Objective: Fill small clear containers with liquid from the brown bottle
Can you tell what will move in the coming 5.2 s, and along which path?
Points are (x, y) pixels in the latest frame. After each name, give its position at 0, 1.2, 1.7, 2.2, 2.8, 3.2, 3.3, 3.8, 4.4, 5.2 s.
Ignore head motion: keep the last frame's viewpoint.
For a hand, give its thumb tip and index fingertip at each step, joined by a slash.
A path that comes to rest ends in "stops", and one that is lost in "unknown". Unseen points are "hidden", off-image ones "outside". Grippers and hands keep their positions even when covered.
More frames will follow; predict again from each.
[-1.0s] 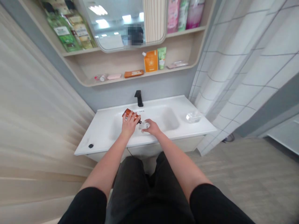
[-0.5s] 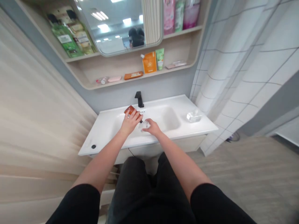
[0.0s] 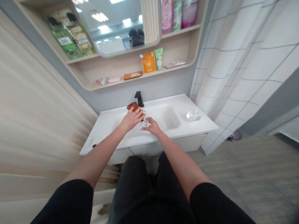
brown bottle: (134, 109) (97, 124) stops
small clear container: (144, 124) (144, 125) (145, 125) (144, 126) (144, 137) (145, 147) (144, 148) (145, 150) stops
white pump top with tube: hidden hidden hidden hidden (108, 135) (132, 139) (133, 140) (136, 145) (138, 145) (139, 147)
left hand: (138, 119)/(145, 116) (104, 124)/(95, 122) (94, 129)/(85, 126) (91, 144)/(87, 143) (104, 133)/(107, 133) (134, 138)/(131, 141) (138, 141)/(135, 143) (140, 148)/(140, 139) (142, 145)/(140, 143) (142, 150)/(140, 148)
right hand: (141, 129)/(145, 120) (143, 129)/(146, 122) (142, 130)/(146, 122) (142, 130)/(146, 122) (142, 143)/(146, 132) (142, 155)/(147, 140) (141, 157)/(146, 140) (139, 159)/(145, 143) (140, 157)/(145, 141) (141, 160)/(145, 143)

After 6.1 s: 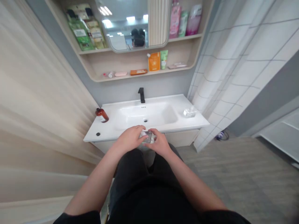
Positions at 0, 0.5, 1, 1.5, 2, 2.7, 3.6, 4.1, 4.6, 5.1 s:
small clear container: (149, 138) (148, 138) (149, 139) (152, 144) (190, 117) (192, 113) stops
white pump top with tube: (143, 133) (145, 135) (145, 137) (148, 141) (192, 111) (190, 106) stops
black bottle cap: (98, 134) (98, 134) (98, 134) (98, 134) (98, 134) (98, 134) (95, 130) (94, 106) (96, 107) (98, 107)
left hand: (143, 137)/(148, 132) (144, 139)/(150, 128) (144, 138)/(149, 134) (148, 141)/(150, 140) (132, 126)/(130, 124) (132, 127)/(131, 129) (100, 129)/(99, 129) (95, 108)/(92, 106) unknown
right hand: (144, 144)/(147, 132) (144, 144)/(147, 132) (144, 145)/(148, 133) (149, 150)/(148, 136) (184, 120)/(195, 118) (188, 113)/(200, 111) (150, 121)/(150, 120) stops

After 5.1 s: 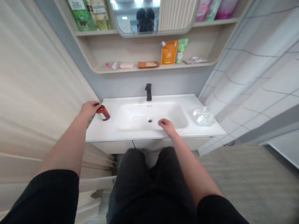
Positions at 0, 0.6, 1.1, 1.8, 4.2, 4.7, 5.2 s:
brown bottle: (103, 113) (122, 122) (153, 149) (159, 154) hidden (161, 152) (157, 157)
black bottle cap: (98, 105) (115, 117) (149, 144) (156, 150) hidden (158, 149) (144, 145)
left hand: (100, 106)/(99, 105) (123, 123)/(117, 112) (147, 143)/(148, 135) (152, 151)/(150, 137) (132, 129)/(131, 127) (158, 149)/(157, 149) (155, 148)/(156, 146)
right hand: (159, 123)/(159, 124) (151, 134)/(152, 123) (148, 159)/(152, 138) (152, 167)/(157, 142) unknown

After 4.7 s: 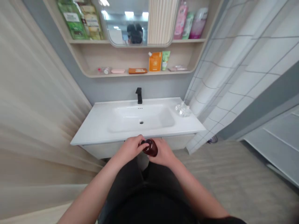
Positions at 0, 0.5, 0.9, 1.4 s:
brown bottle: (150, 147) (147, 153) (153, 147) (193, 118)
black bottle cap: (147, 143) (134, 140) (123, 138) (90, 129)
left hand: (147, 144)/(146, 144) (144, 143)/(145, 142) (129, 135)/(129, 136) (94, 130)/(92, 129)
right hand: (151, 157)/(148, 143) (149, 157)/(148, 144) (152, 153)/(154, 139) (187, 119)/(197, 116)

